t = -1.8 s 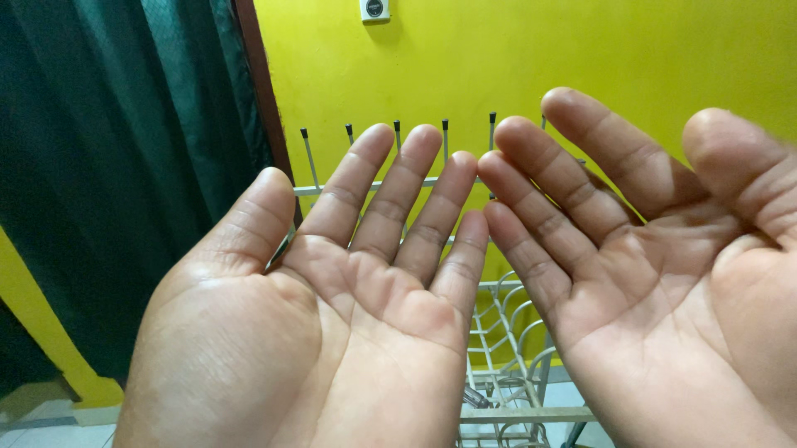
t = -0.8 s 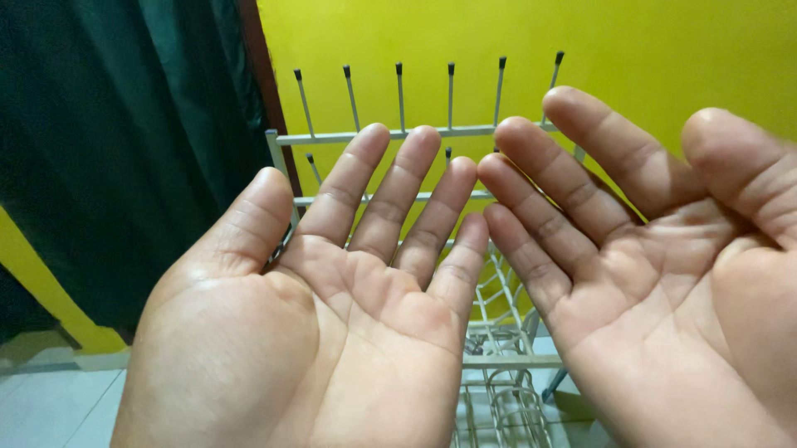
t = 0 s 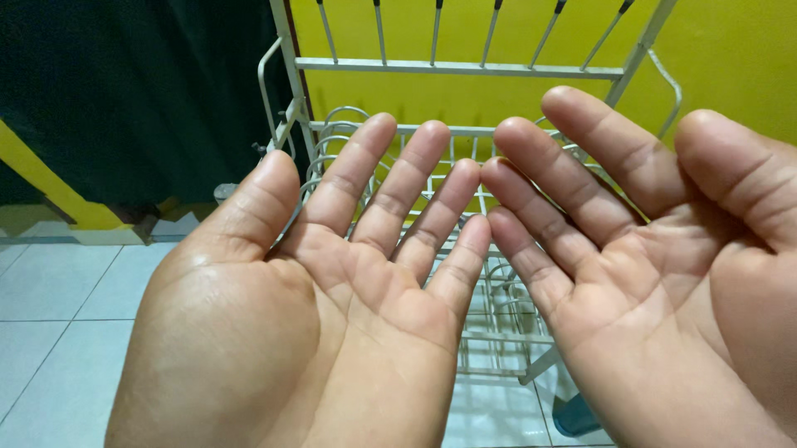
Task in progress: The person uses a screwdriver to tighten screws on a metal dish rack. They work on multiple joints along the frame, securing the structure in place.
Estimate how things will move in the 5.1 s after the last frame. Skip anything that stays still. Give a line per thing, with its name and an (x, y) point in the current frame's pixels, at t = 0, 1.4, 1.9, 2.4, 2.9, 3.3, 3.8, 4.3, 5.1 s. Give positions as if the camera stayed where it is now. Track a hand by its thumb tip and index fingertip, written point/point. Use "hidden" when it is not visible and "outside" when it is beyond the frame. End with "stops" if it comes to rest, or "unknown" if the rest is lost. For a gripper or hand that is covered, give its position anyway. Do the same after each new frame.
screwdriver with clear handle and red collar: (463, 243) (463, 243) (463, 243) (463, 243) (447, 253) (446, 248) (457, 237) (447, 167) (390, 86)
left hand: (272, 166)/(395, 120) (299, 77)/(363, 59) (401, 137)/(420, 147) (415, 160)/(427, 172) (418, 156)/(430, 170) (417, 155)/(428, 168) (414, 148)/(422, 165) (403, 86)/(411, 105) (355, 10)/(366, 23)
right hand: (710, 129)/(561, 108) (514, 80)/(468, 88) (462, 163)/(448, 168) (455, 239)/(455, 227) (462, 262)/(457, 248) (456, 264)/(461, 255) (464, 256)/(472, 250) (447, 192)/(458, 183) (404, 119)/(403, 118)

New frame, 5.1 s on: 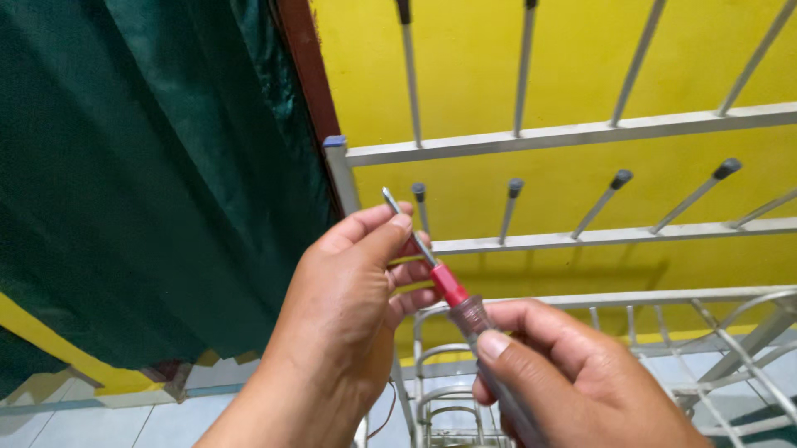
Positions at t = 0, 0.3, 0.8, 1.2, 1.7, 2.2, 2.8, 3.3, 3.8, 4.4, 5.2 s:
screwdriver with clear handle and red collar: (470, 316) (431, 308) (397, 297) (411, 268) (435, 267) (440, 256) (419, 278) (385, 263) (388, 279) (406, 296) (395, 288)
left hand: (407, 208)/(423, 216) (372, 204)/(381, 213) (354, 184)/(373, 199) (383, 193)/(414, 208) (407, 184)/(424, 214) (405, 154)/(385, 140) (411, 159)/(420, 147) (402, 171)/(412, 156) (419, 179)/(431, 165) (440, 203)/(478, 178) (463, 199)/(499, 180)
right hand: (489, 348)/(479, 326) (466, 333)/(457, 316) (460, 312)/(428, 333) (467, 279)/(430, 314) (477, 285)/(454, 302) (472, 283)/(461, 295) (444, 305)/(443, 322) (407, 292)/(413, 305) (410, 307)/(419, 323) (420, 332)/(423, 344) (400, 324)/(386, 337)

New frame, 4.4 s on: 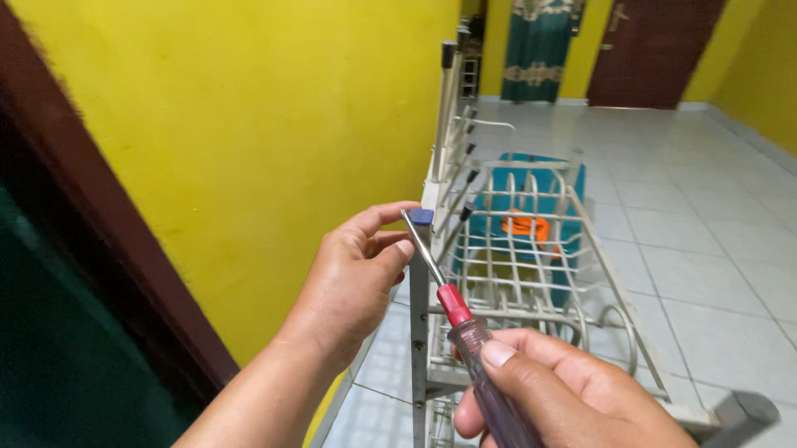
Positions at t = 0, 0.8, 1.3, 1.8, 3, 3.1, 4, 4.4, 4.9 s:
screwdriver with clear handle and red collar: (470, 335) (448, 345) (436, 336) (437, 342) (431, 346) (438, 343) (436, 333) (420, 329) (437, 336)
right hand: (495, 350)/(481, 364) (474, 364)/(449, 396) (452, 356)/(445, 366) (436, 349)/(448, 371) (417, 363)/(447, 337) (431, 369)/(455, 349) (443, 372)/(450, 381) (444, 366)/(410, 348) (434, 370)/(460, 367)

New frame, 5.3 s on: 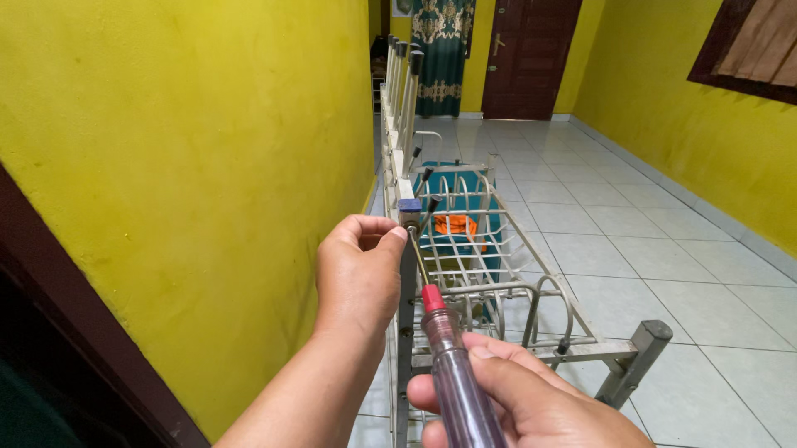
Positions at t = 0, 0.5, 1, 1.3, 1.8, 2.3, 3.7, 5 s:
screwdriver with clear handle and red collar: (440, 324) (441, 325) (441, 331) (438, 331) (436, 333) (439, 330) (437, 327) (437, 341)
left hand: (401, 227)/(398, 230) (406, 229)/(413, 236) (437, 282)/(442, 244) (423, 290)/(432, 256) (422, 275)/(425, 242) (427, 271)/(429, 238) (438, 279)/(436, 246) (391, 238)/(412, 240)
right hand: (479, 355)/(457, 343) (453, 354)/(464, 350) (455, 362)/(468, 354) (469, 357)/(454, 343) (445, 356)/(468, 348) (450, 361)/(470, 349) (454, 332)/(435, 366) (457, 358)/(455, 349)

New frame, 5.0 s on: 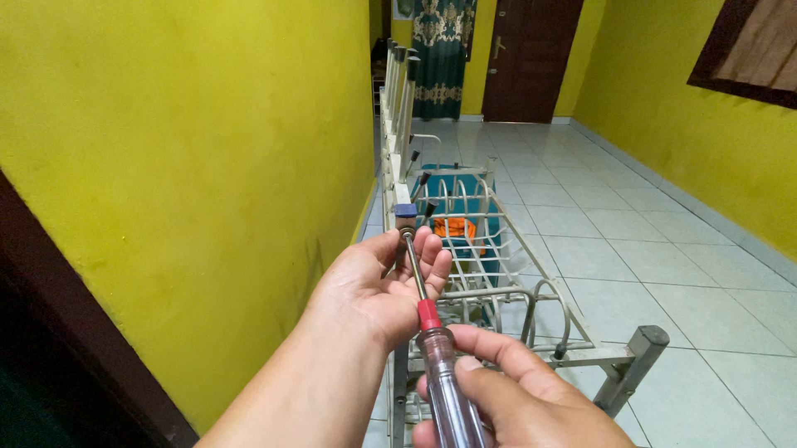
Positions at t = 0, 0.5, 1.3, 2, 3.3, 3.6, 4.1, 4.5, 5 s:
screwdriver with clear handle and red collar: (436, 341) (434, 333) (427, 333) (431, 344) (448, 323) (456, 332) (460, 314) (462, 319) (455, 322)
small metal screw: (407, 234) (403, 234) (401, 233) (402, 239) (425, 233) (431, 240) (444, 231) (436, 235) (437, 230)
left hand: (391, 235)/(411, 238) (388, 238)/(408, 238) (391, 244)/(411, 243) (390, 242)/(409, 241) (454, 270)/(453, 247) (433, 233)/(449, 237) (425, 230)/(446, 231) (423, 233)/(436, 233) (418, 229)/(437, 230)
right hand: (455, 358)/(453, 349) (460, 333)/(460, 333) (446, 350)/(427, 343) (453, 363)/(458, 356) (474, 350)/(439, 364) (494, 349)/(478, 357) (480, 349)/(474, 362) (487, 336)/(486, 342) (484, 336)/(466, 345)

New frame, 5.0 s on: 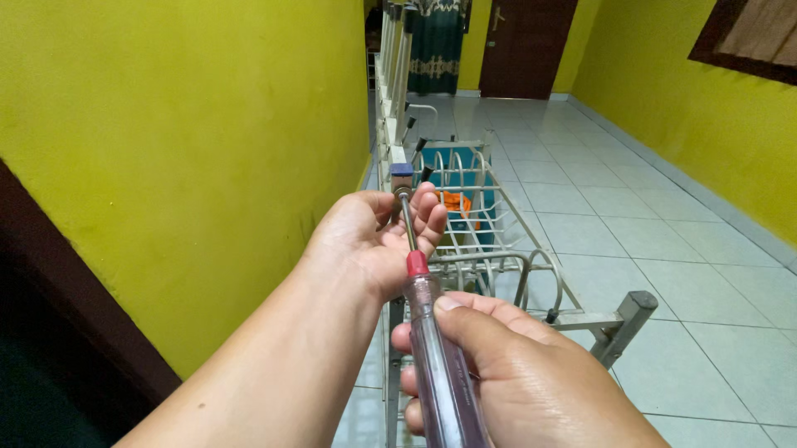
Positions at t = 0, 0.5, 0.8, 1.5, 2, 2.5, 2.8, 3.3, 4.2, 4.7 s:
screwdriver with clear handle and red collar: (422, 287) (424, 287) (423, 285) (430, 290) (422, 290) (420, 301) (415, 301) (422, 291) (419, 301) (429, 310)
left hand: (389, 195)/(409, 196) (387, 192)/(409, 190) (389, 193)/(407, 190) (393, 203)/(413, 205) (389, 191)/(409, 198) (396, 182)/(409, 191) (400, 185)/(408, 191) (399, 184)/(407, 188) (396, 186)/(406, 190) (414, 189)/(407, 198)
right hand: (450, 300)/(435, 310) (458, 302)/(449, 307) (432, 307)/(440, 305) (425, 302)/(441, 301) (448, 303)/(422, 326) (447, 318)/(438, 323) (427, 322)/(419, 339) (424, 308)/(430, 328) (434, 312)/(439, 311) (409, 334)/(451, 304)

